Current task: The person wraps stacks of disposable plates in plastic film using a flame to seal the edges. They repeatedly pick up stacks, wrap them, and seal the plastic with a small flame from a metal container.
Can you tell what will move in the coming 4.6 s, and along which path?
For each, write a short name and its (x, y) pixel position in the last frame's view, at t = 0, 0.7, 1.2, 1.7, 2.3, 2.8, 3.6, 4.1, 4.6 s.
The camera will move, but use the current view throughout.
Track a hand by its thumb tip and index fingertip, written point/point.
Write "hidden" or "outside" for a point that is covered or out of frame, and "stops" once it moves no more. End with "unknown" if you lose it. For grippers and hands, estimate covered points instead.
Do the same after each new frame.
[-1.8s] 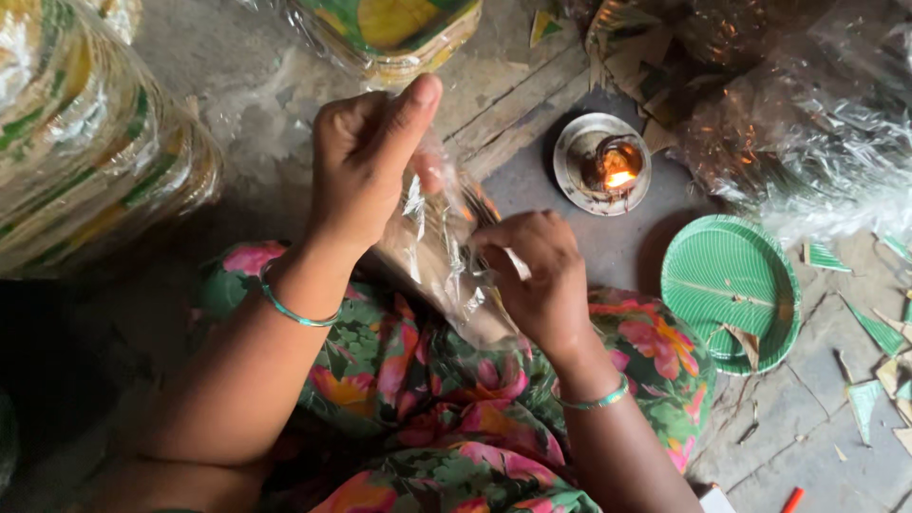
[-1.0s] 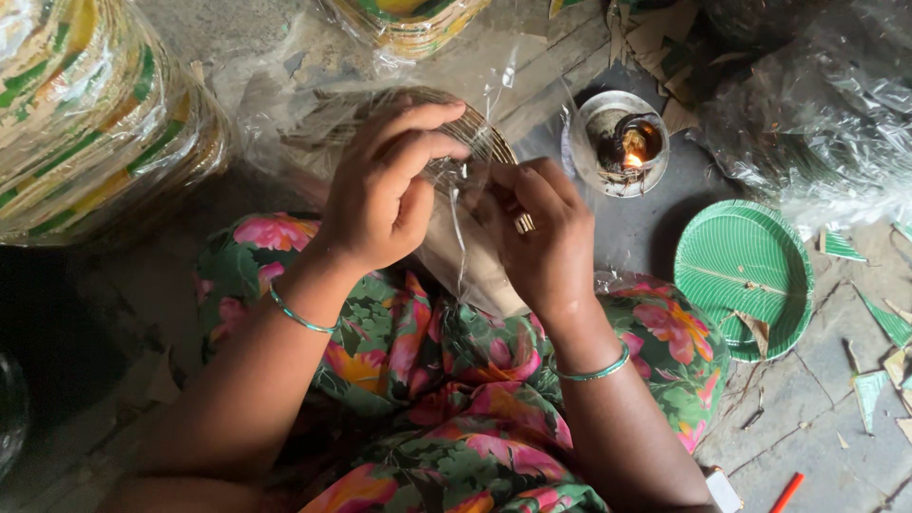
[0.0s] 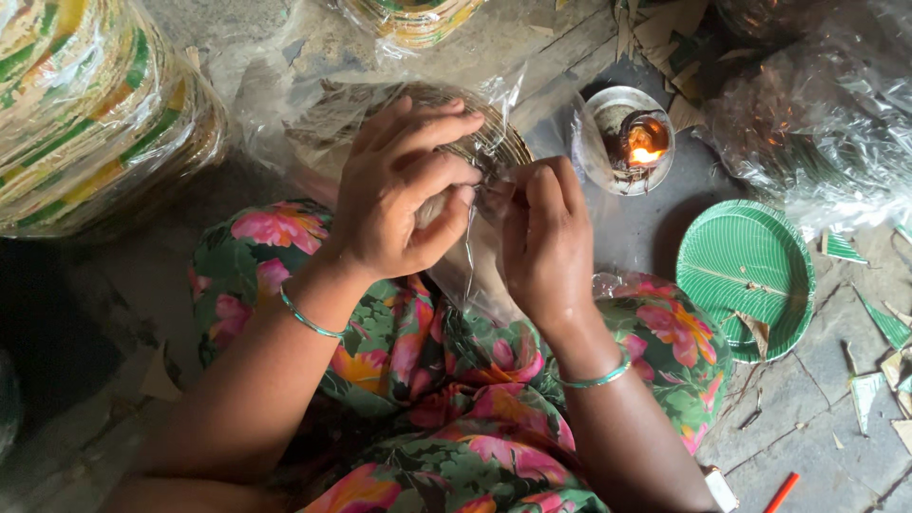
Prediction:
stack of yellow-green square paper plates in clear plastic: (428, 192) (447, 187) (445, 189) (447, 188) (416, 180) (409, 182) (342, 157) (337, 159) (490, 226)
left hand: (462, 185)/(464, 182) (490, 210)/(473, 186) (450, 190)/(441, 184) (448, 183)/(441, 179) (445, 170)/(448, 158) (387, 156)/(347, 141) (319, 140)/(255, 52) (369, 165)/(345, 84) (488, 174)/(506, 120)
right hand: (506, 197)/(513, 190) (503, 202)/(506, 194) (568, 164)/(562, 176) (477, 197)/(491, 187) (511, 188)/(523, 191) unknown

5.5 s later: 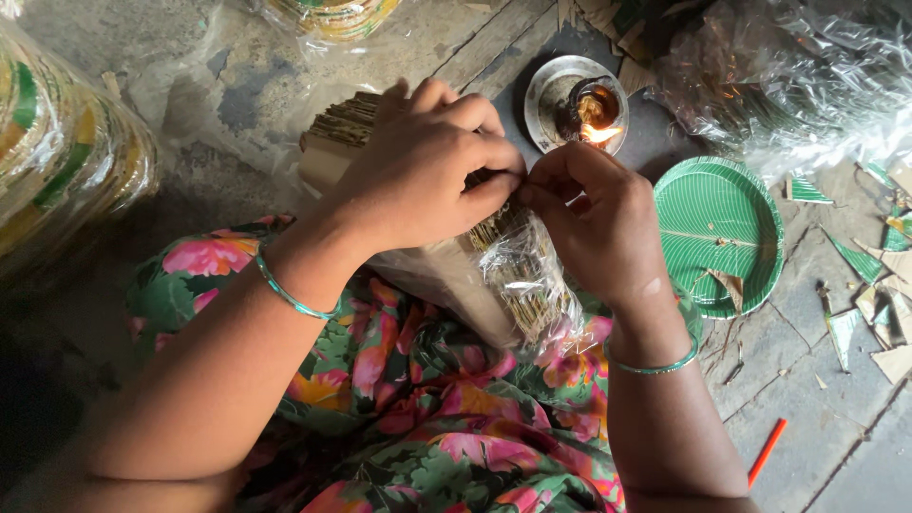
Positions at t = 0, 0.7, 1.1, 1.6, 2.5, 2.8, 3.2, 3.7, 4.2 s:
left hand: (506, 188)/(507, 176) (493, 175)/(486, 178) (475, 155)/(501, 115) (471, 185)/(504, 130) (488, 190)/(488, 179) (490, 194)/(488, 179) (491, 182)/(489, 184) (485, 193)/(480, 186) (490, 200)/(482, 191)
right hand: (528, 195)/(538, 181) (594, 154)/(601, 162) (567, 202)/(573, 181) (507, 200)/(513, 181) (514, 199)/(519, 184) (511, 201)/(521, 186) (521, 205)/(522, 204) (511, 213)/(517, 196) (519, 203)/(512, 195)

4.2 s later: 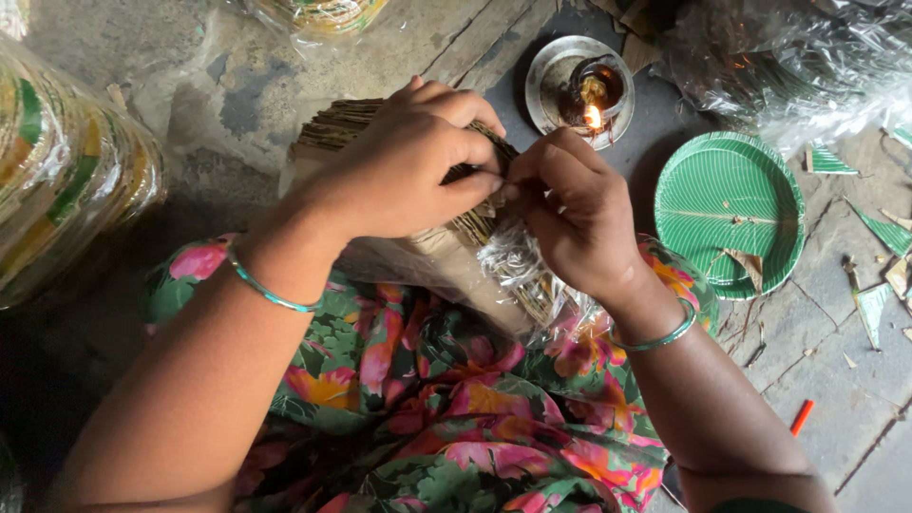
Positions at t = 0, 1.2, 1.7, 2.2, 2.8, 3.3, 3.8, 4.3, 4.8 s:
stack of yellow-green square paper plates in clear plastic: (430, 214) (435, 210) (447, 206) (403, 191) (419, 202) (422, 199) (407, 198) (407, 196) (415, 207)
left hand: (491, 189)/(483, 181) (486, 186)/(509, 182) (498, 175)/(502, 167) (446, 137)/(419, 130) (428, 147)/(432, 143) (435, 149)/(429, 146) (113, 17)/outside (391, 145)/(406, 123) (444, 180)/(442, 157)
right hand: (522, 190)/(513, 183) (562, 190)/(521, 186) (556, 127)/(563, 117) (462, 167)/(462, 122) (448, 165)/(455, 156) (450, 163)/(451, 142) (449, 161)/(460, 154) (456, 180)/(450, 157) (486, 186)/(483, 166)

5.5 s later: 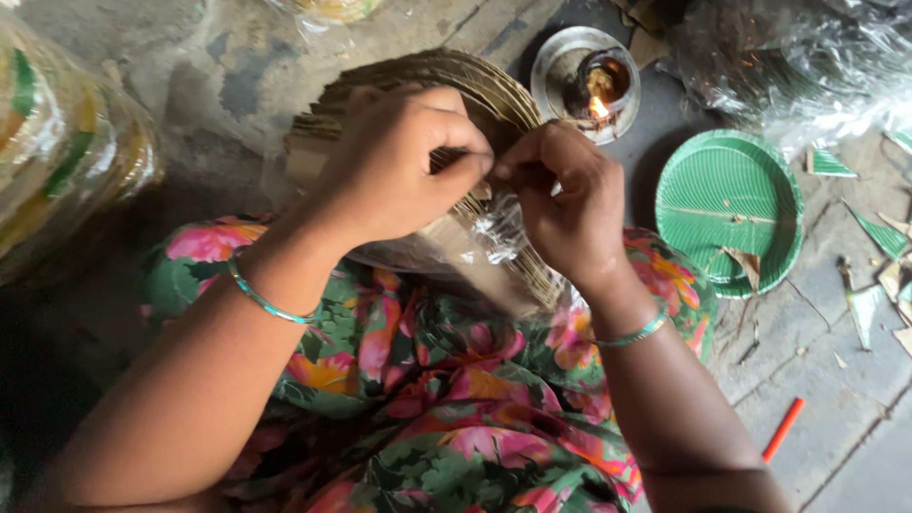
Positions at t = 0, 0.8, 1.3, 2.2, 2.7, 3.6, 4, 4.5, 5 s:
left hand: (480, 166)/(474, 166) (476, 145)/(471, 133) (458, 164)/(471, 171) (455, 197)/(476, 174) (466, 212)/(479, 172) (490, 195)/(479, 171) (493, 186)/(488, 181) (489, 199)/(482, 190) (493, 201)/(488, 195)
right hand: (517, 170)/(513, 167) (781, 152)/(744, 153) (501, 194)/(511, 175) (501, 226)/(503, 219) (517, 187)/(526, 181) (523, 195)/(517, 174) (525, 185)/(524, 185) (526, 198)/(517, 181) (517, 192)/(525, 188)

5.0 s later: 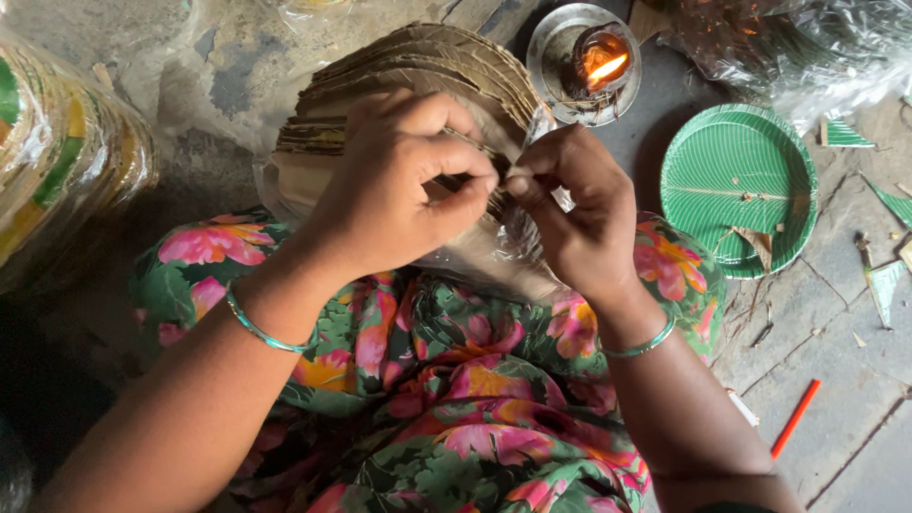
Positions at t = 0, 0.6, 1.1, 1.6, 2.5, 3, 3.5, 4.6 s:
stack of yellow-green square paper plates in clear plastic: (423, 160) (430, 155) (447, 157) (429, 198) (406, 227) (447, 190) (446, 29) (431, 83)
left hand: (485, 188)/(480, 182) (476, 181)/(471, 175) (418, 139)/(400, 50) (305, 135)/(302, 105) (582, 349)/(603, 328) outside unknown
right hand: (511, 177)/(518, 173) (712, 159)/(695, 161) (490, 275)/(580, 80) (531, 263)/(539, 176) (567, 293)/(567, 250) (652, 177)/(666, 158) (626, 124)/(621, 114) (536, 194)/(543, 189)

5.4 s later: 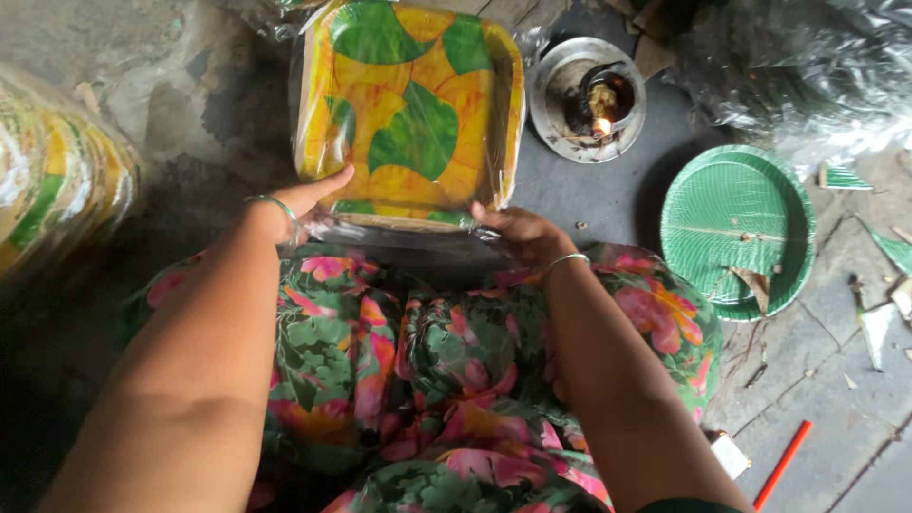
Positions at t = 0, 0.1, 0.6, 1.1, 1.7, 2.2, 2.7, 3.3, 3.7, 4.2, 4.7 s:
stack of yellow-green square paper plates in clear plastic: (410, 114) (410, 108) (434, 88) (488, 238) outside (420, 163) (458, 163) (446, 161) (450, 170) (461, 202) (445, 189)
left hand: (357, 167)/(331, 184) (345, 168)/(336, 205) (355, 152)/(363, 173) outside outside outside/(374, 3) (479, 16)/(465, 27) (471, 7)/(451, 20) outside/(413, 15) (413, 54)/(407, 66) (348, 9)/(365, 28)
right hand: (468, 191)/(466, 221) (484, 193)/(487, 224) (531, 166)/(524, 179) outside (532, 93)/(526, 102) (536, 122)/(545, 131) (584, 132)/(605, 138) (577, 128)/(593, 134) (523, 190)/(528, 122) (508, 201)/(496, 150) (525, 108)/(522, 111)

